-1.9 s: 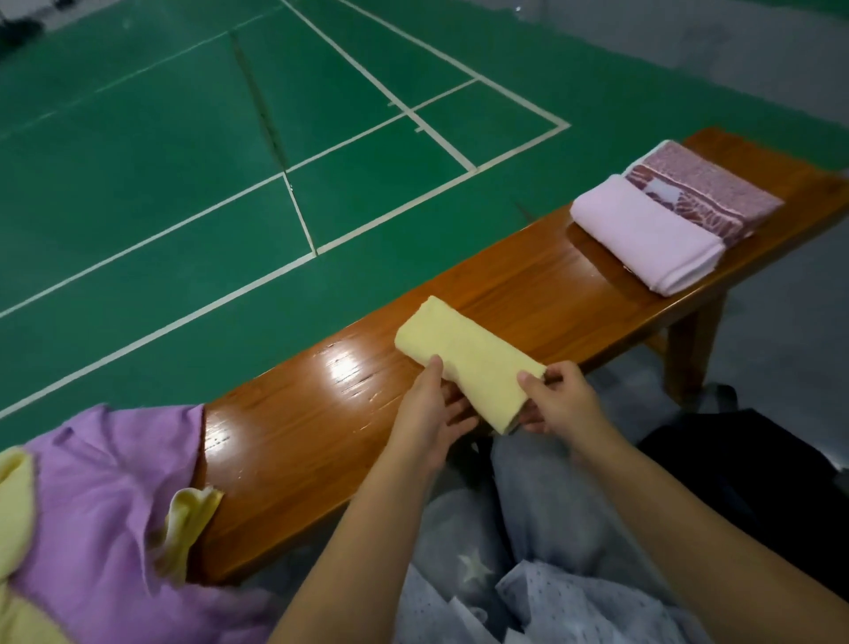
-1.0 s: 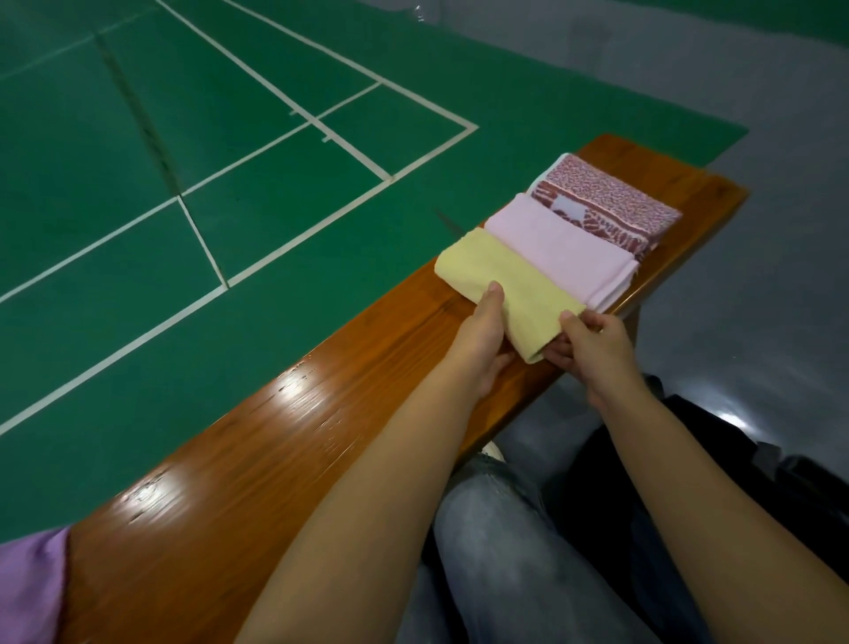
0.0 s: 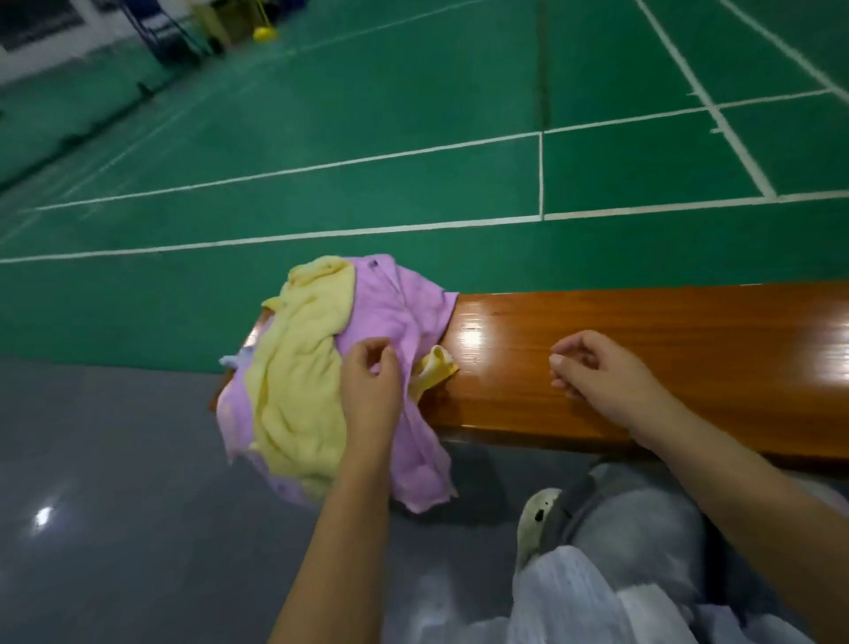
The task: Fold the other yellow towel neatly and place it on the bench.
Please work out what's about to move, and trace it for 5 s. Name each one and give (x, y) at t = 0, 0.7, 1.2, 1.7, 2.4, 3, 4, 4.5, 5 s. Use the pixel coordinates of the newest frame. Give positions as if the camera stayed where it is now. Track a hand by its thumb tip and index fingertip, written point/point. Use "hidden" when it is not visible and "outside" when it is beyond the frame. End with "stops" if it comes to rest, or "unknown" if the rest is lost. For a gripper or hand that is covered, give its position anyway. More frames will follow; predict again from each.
yellow towel: (300, 372) (312, 395) (491, 389) (788, 282) (752, 384) (724, 363) (751, 395) (732, 371) (715, 375)
left hand: (392, 349)/(395, 345) (293, 332)/(286, 338) (562, 308)/(550, 298) (754, 183)/(772, 133) (611, 400)/(627, 407) (599, 339)/(598, 308) (784, 363)/(769, 365) (659, 295)/(650, 307) (662, 320)/(621, 263)
right hand: (551, 355)/(548, 348) (518, 361)/(515, 360) (559, 342)/(563, 278) outside (759, 406)/(749, 376) outside (796, 356)/(795, 291) outside outside

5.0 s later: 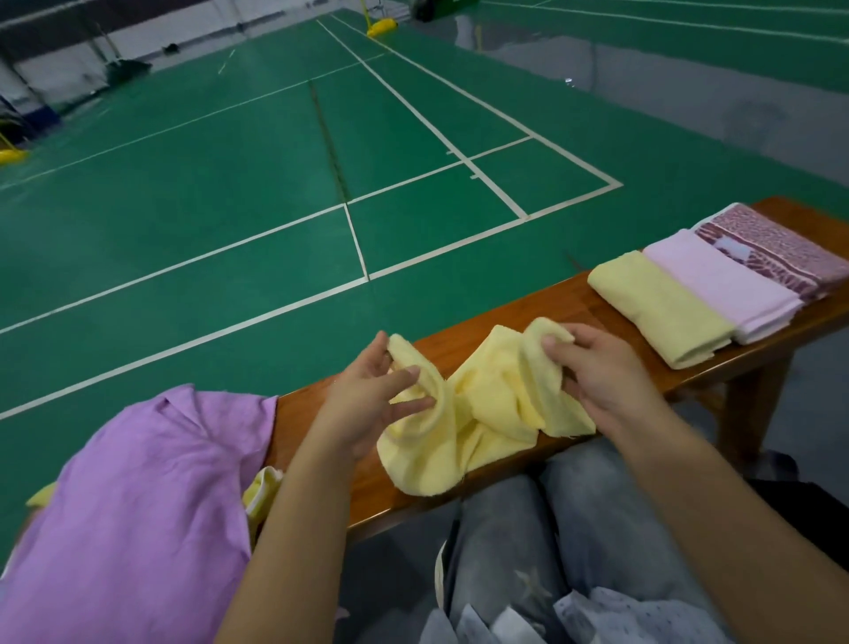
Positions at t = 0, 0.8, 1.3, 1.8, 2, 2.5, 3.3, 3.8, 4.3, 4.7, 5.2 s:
yellow towel: (480, 405) (475, 411) (447, 413) (494, 402) (485, 396) (506, 379) (485, 414) (499, 413) (515, 423) (517, 420) (544, 431)
left hand: (422, 377)/(385, 334) (414, 468)/(398, 418) (345, 322)/(346, 330) (492, 421)/(471, 386) (527, 468)/(523, 419) (532, 397)/(534, 413) (394, 384)/(376, 381) (454, 379)/(446, 382) (508, 395)/(508, 391) (485, 386)/(484, 381) (480, 403)/(464, 405)
right hand: (545, 340)/(540, 329) (522, 394)/(503, 391) (519, 373)/(502, 370) (540, 390)/(525, 385) (575, 361)/(559, 359) (571, 360)/(558, 358) (545, 381)/(532, 390) (547, 363)/(533, 352) (518, 393)/(494, 372) (515, 407)/(501, 389) (631, 360)/(607, 360)

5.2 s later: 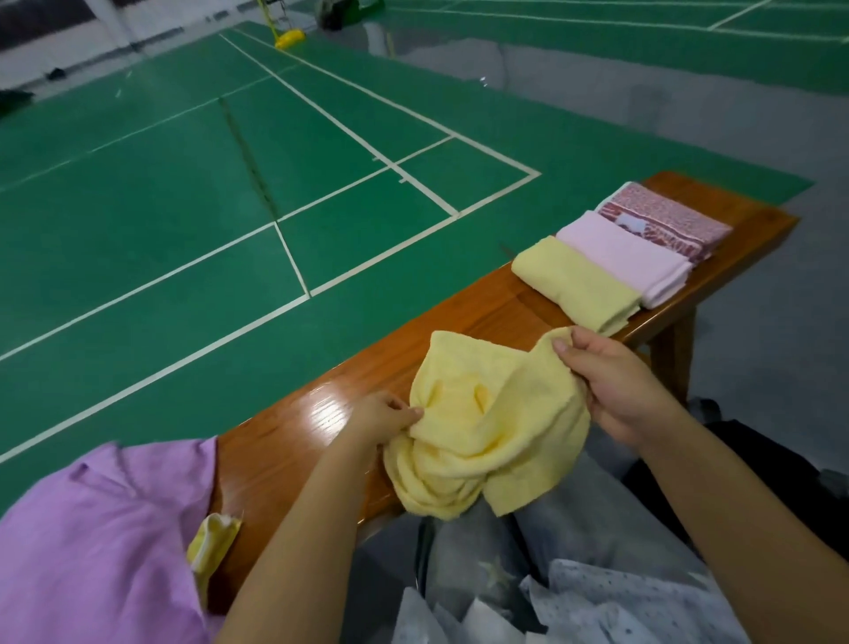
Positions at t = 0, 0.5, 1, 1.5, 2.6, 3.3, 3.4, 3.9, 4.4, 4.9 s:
yellow towel: (484, 422) (453, 418) (447, 423) (447, 427) (375, 332) (441, 440) (442, 441) (429, 450) (442, 417) (428, 396)
left hand: (424, 406)/(409, 410) (329, 410)/(324, 402) (349, 419)/(360, 401) (336, 428)/(336, 417) outside (393, 330)/(395, 342) (398, 338)/(404, 348) (401, 350)/(416, 342) (392, 385)/(330, 337) (359, 351)/(350, 310)
right hand: (548, 342)/(527, 345) (542, 339)/(527, 345) (548, 361)/(535, 365) (566, 342)/(553, 339) (514, 12)/(511, 13) (395, 329)/(400, 338) (401, 339)/(399, 343) (406, 350)/(391, 329) (416, 308)/(403, 310) (430, 239)/(424, 246)

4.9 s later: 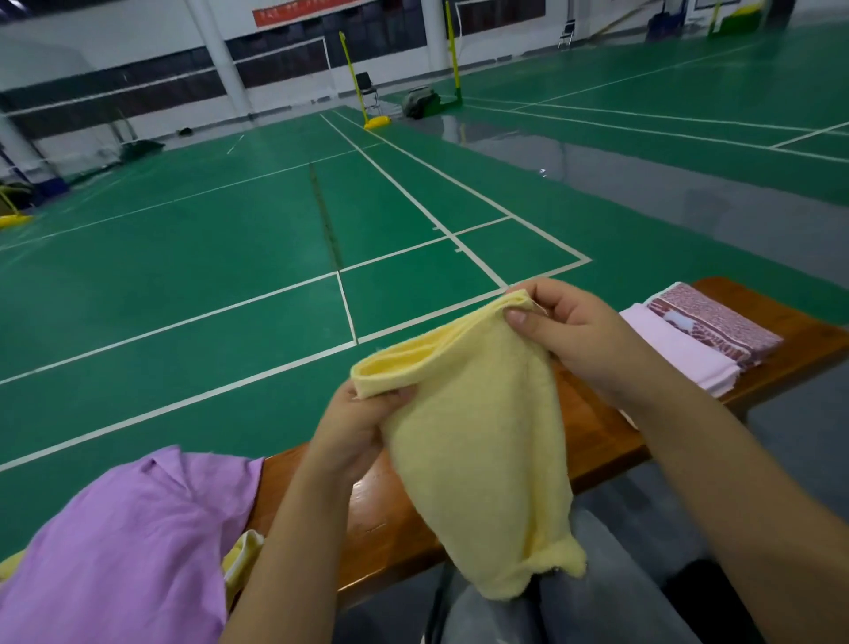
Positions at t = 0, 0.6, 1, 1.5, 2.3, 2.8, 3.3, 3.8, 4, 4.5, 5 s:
yellow towel: (480, 445) (460, 389) (469, 436) (476, 459) (478, 485) (477, 469) (479, 454) (474, 459) (476, 459) (477, 466) (489, 465)
left hand: (429, 395)/(421, 361) (376, 340)/(372, 335) (386, 305)/(386, 300) (428, 466)/(436, 456) (470, 422)/(460, 397) (471, 397)/(470, 392) (472, 508)/(483, 493) (461, 391)/(446, 394) (462, 401)/(452, 426) (467, 427)/(473, 428) (463, 460)/(479, 411)
right hand: (501, 313)/(494, 318) (533, 287)/(518, 289) (503, 264)/(496, 271) (527, 430)/(520, 433) (516, 443)/(521, 444) (512, 453)/(521, 435) (538, 429)/(537, 416) (515, 451)/(515, 428) (516, 421)/(510, 411) (488, 418)/(496, 404) (489, 424)/(492, 408)

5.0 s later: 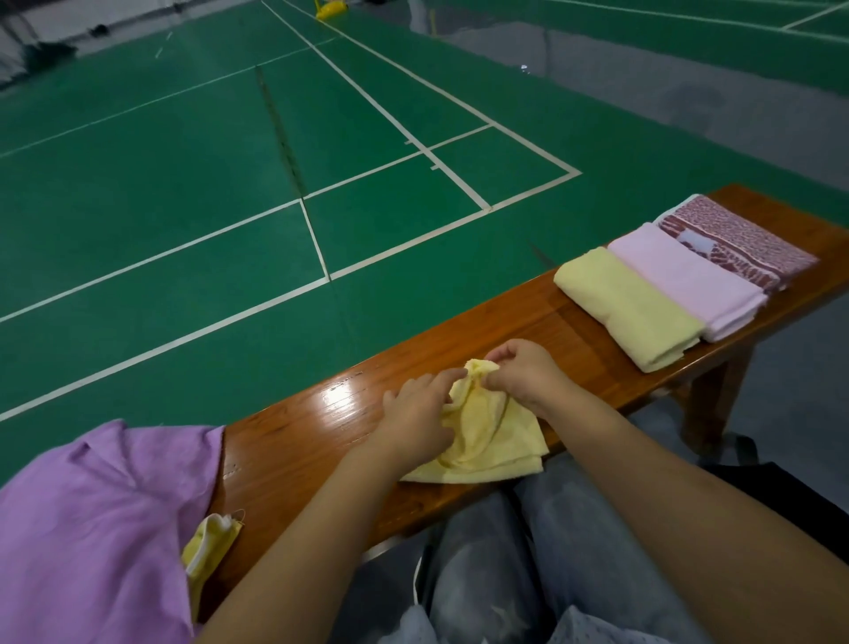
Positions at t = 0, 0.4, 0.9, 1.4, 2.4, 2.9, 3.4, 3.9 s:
yellow towel: (480, 428) (469, 429) (473, 430) (464, 435) (469, 411) (465, 407) (479, 433) (482, 440)
left hand: (451, 424)/(468, 367) (404, 424)/(411, 416) (446, 421)/(419, 406) (398, 430)/(401, 408) (424, 329)/(436, 325) (424, 421)/(413, 383) (430, 417)/(403, 408) (450, 453)/(449, 440)
right hand: (479, 380)/(483, 361) (528, 396)/(526, 387) (497, 417)/(509, 393) (530, 423)/(531, 422) (514, 343)/(503, 320) (486, 418)/(491, 358) (518, 406)/(525, 369) (518, 416)/(522, 355)

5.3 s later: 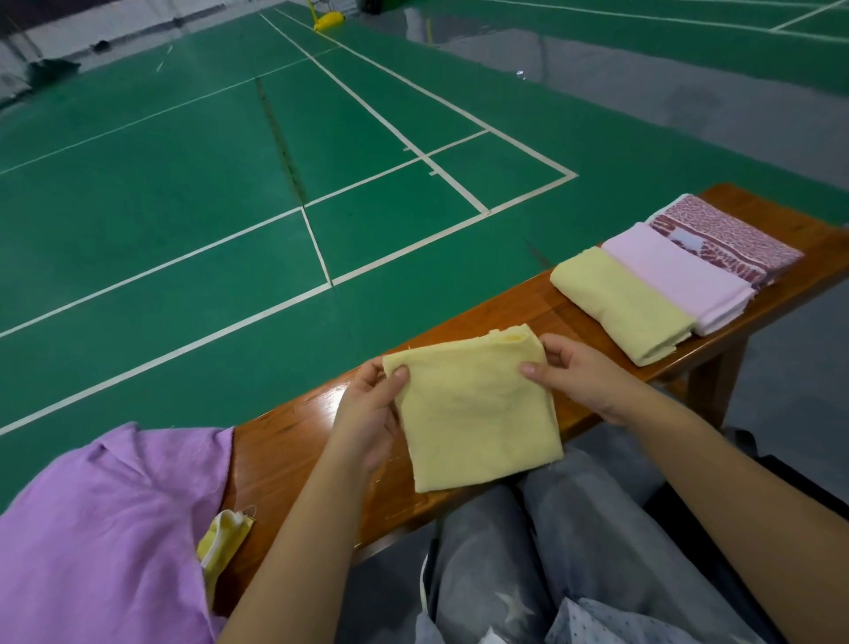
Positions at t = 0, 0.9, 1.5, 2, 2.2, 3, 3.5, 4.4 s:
yellow towel: (475, 409) (465, 398) (474, 455) (471, 428) (468, 426) (499, 410) (575, 324) (604, 306)
left hand: (408, 371)/(409, 366) (455, 464)/(441, 414) (435, 504)/(432, 485) (415, 406)/(406, 416) (409, 407)/(394, 410) (483, 410)/(441, 383) (567, 324)/(530, 314) (576, 356)/(552, 335)
right hand: (517, 366)/(511, 355) (507, 454)/(497, 408) (537, 471)/(531, 455) (506, 384)/(516, 375) (505, 383)/(521, 377) (537, 436)/(557, 425) (612, 354)/(620, 358) (603, 377)/(608, 379)

